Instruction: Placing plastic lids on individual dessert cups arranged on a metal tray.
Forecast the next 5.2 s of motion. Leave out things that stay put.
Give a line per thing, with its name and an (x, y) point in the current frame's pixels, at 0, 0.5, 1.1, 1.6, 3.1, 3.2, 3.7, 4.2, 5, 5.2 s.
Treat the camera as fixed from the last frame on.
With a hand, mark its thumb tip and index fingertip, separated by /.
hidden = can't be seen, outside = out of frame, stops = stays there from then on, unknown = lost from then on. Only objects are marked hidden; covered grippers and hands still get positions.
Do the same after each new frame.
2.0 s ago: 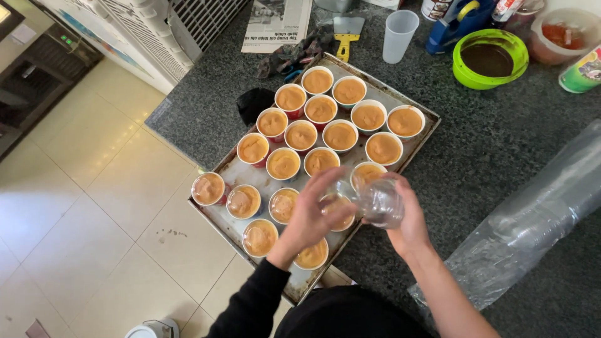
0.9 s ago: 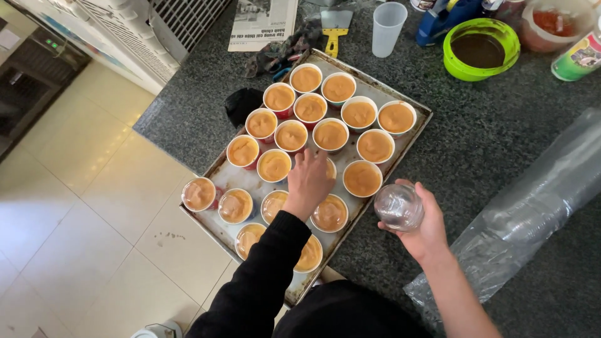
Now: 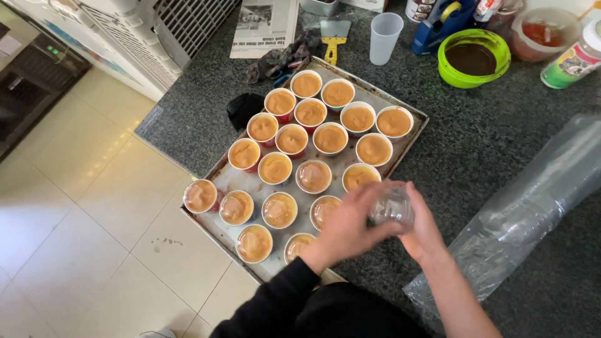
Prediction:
stack of clear dome lids: (391, 208) (398, 212) (398, 205) (403, 205) (374, 193) (374, 193) (348, 195) (342, 187) (351, 187) (348, 187)
clear dome lid: hidden (375, 199) (353, 177) (354, 178) (351, 181) (351, 181) hidden hidden hidden hidden
clear dome lid: hidden hidden hidden hidden hidden hidden hidden (258, 174) (245, 150) (243, 150)
left hand: (392, 226)/(385, 180) (393, 221)/(381, 179) (360, 193)/(361, 166) (362, 193)/(361, 171) (291, 177)/(279, 156) (289, 178)/(279, 158) (315, 186)/(303, 150) (293, 189)/(274, 154) (261, 160)/(251, 138) (260, 161)/(249, 138)
right hand: (406, 182)/(391, 186) (413, 186)/(399, 187) (412, 181)/(396, 183) (421, 180)/(403, 185) (385, 163)/(364, 169) (384, 162)/(362, 169) (359, 164)/(339, 167) (351, 157)/(332, 163) stops

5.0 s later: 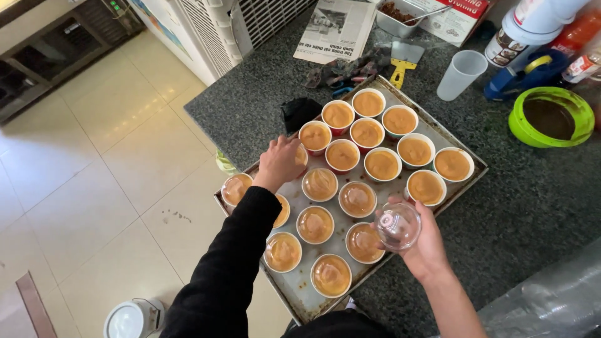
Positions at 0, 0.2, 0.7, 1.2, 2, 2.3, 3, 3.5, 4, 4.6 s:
stack of clear dome lids: (398, 225) (396, 225) (371, 218) (372, 213) (404, 208) (410, 209) (403, 211) (402, 212) (384, 213) hidden
clear dome lid: (291, 156) (290, 156) (268, 166) stops
clear dome lid: hidden hidden hidden (365, 209) (313, 136) (315, 135) (311, 139) (294, 144) stops
red paper dessert cup: (293, 158) (292, 158) (271, 171) stops
red paper dessert cup: (315, 137) (315, 137) (315, 137) (315, 137) (315, 137) (318, 136) (313, 141) (297, 146) stops
left hand: (303, 170)/(299, 145) (303, 171)/(298, 145) (347, 214)/(348, 165) (379, 237)/(380, 195) (315, 157)/(315, 118) (321, 150)/(325, 121) (319, 156)/(318, 133) (308, 159)/(307, 124) (390, 235)/(394, 189) (354, 156)/(351, 131)
right hand: (416, 199)/(389, 198) (413, 199)/(386, 197) (394, 193)/(367, 191) (396, 188)/(371, 197) (425, 195)/(418, 212) (431, 197)/(423, 212) (424, 196)/(417, 211) (420, 198)/(413, 210) (394, 199)/(387, 211) (425, 200)/(410, 202)

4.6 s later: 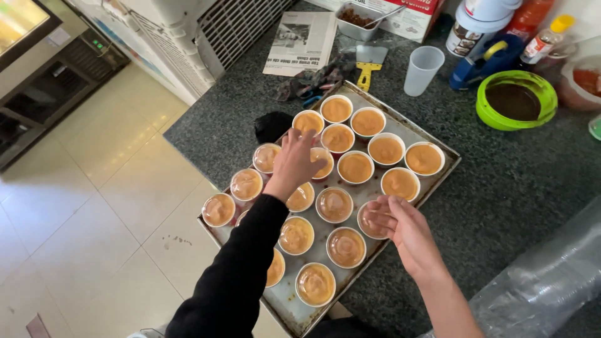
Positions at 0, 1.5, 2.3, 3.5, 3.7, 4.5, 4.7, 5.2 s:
thick stack of clear dome lids: hidden hidden hidden (510, 286) (499, 290) outside outside outside
long clear plastic sleeve of lids: (540, 282) (540, 282) (540, 282) (578, 269) (572, 268) (547, 261) (542, 261) (546, 271)
left hand: (324, 164)/(317, 139) (317, 167)/(319, 145) outside (537, 295)/(517, 285) (519, 280)/(513, 278) outside outside (411, 337)/outside
right hand: (391, 199)/(378, 202) (427, 229)/(412, 230) outside/(596, 335) (544, 266)/(546, 247) (547, 268)/(546, 248) (556, 249)/(545, 234) (561, 255)/(553, 235) outside/(469, 287)

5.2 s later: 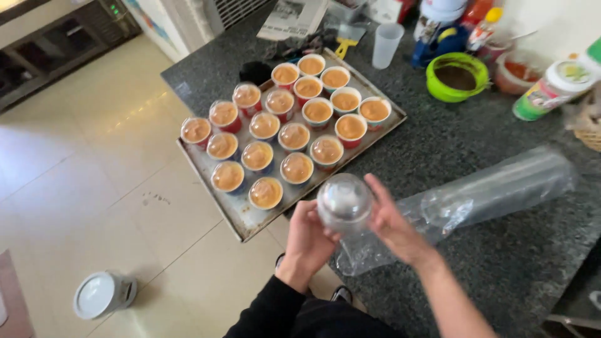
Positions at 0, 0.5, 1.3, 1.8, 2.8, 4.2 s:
thick stack of clear dome lids: (345, 202) (383, 191) (381, 166) (384, 162) (362, 141) (367, 147)
clear dome lid: hidden (337, 192) (346, 116) (351, 122) stops
clear dome lid: hidden hidden hidden hidden (348, 110) (317, 101)
left hand: (319, 200)/(330, 208) (358, 200)/(345, 172) (350, 129)/(358, 101) (354, 139)/(359, 116) (359, 136)/(369, 105) (326, 125)/(323, 104)
right hand: (378, 220)/(371, 174) (390, 188)/(393, 164) (400, 154)/(393, 149) (402, 147)/(392, 147) (376, 122)/(367, 122) (385, 127)/(372, 130)

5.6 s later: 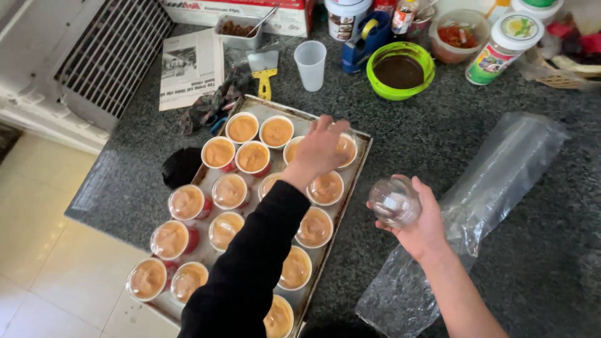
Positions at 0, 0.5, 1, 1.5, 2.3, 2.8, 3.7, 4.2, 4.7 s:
thick stack of clear dome lids: (394, 203) (405, 201) (400, 204) (386, 189) (385, 197) (378, 198) (369, 196) (377, 196) (377, 196)
clear dome lid: (338, 147) (345, 139) stops
clear dome lid: hidden hidden hidden (378, 185) (303, 155) (308, 151) stops
clear dome lid: hidden hidden hidden hidden hidden hidden (265, 126) (277, 128) (284, 124)
paper dessert cup: (342, 150) (347, 143) stops
left hand: (345, 159)/(345, 127) (352, 155)/(350, 128) (353, 148)/(357, 126) (400, 213)/(397, 160) (305, 170)/(311, 140) (311, 168)/(319, 136) (287, 141)/(273, 106) (292, 140)/(281, 114) (292, 139)/(289, 111)
right hand: (413, 178)/(392, 178) (424, 178)/(404, 178) (419, 180)/(399, 180) (409, 164)/(390, 169) (401, 171)/(384, 175) (395, 170)/(375, 177) (381, 168)/(362, 173) (391, 169)/(371, 174) (391, 169)/(371, 174)

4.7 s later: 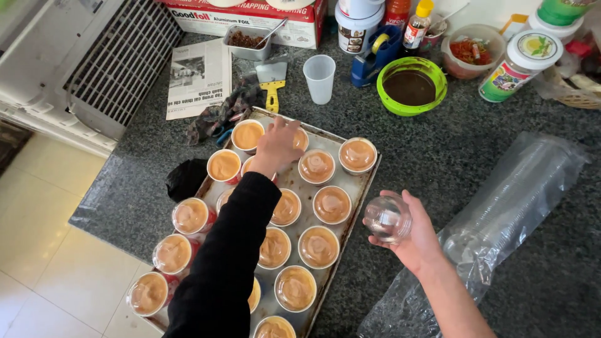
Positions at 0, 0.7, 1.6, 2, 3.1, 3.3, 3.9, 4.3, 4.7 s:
thick stack of clear dome lids: (387, 219) (380, 213) (350, 219) (350, 212) (370, 206) (372, 209) (348, 218) (355, 222) (358, 225)
clear dome lid: hidden hidden (320, 181) (323, 192) (250, 132) (249, 122) stops
clear dome lid: hidden hidden hidden hidden (356, 183) (359, 185) (325, 204) (221, 165) (227, 164)
paper dessert cup: (248, 135) (248, 135) (248, 135) (248, 135) (254, 136) (253, 126) stops
left hand: (300, 154)/(297, 125) (327, 156)/(321, 121) (327, 207)/(325, 157) (327, 212)/(325, 163) (260, 146)/(255, 120) (261, 132)/(254, 100) (328, 225)/(331, 172) (236, 168)/(224, 137) (241, 177)/(233, 148)
right hand: (402, 191)/(382, 195) (401, 182)/(370, 188) (340, 200)/(338, 178) (344, 200)/(342, 202) (378, 190)/(370, 196) (382, 189)/(371, 195) (347, 192)/(339, 198) (353, 200)/(341, 199) (358, 197)/(346, 200)

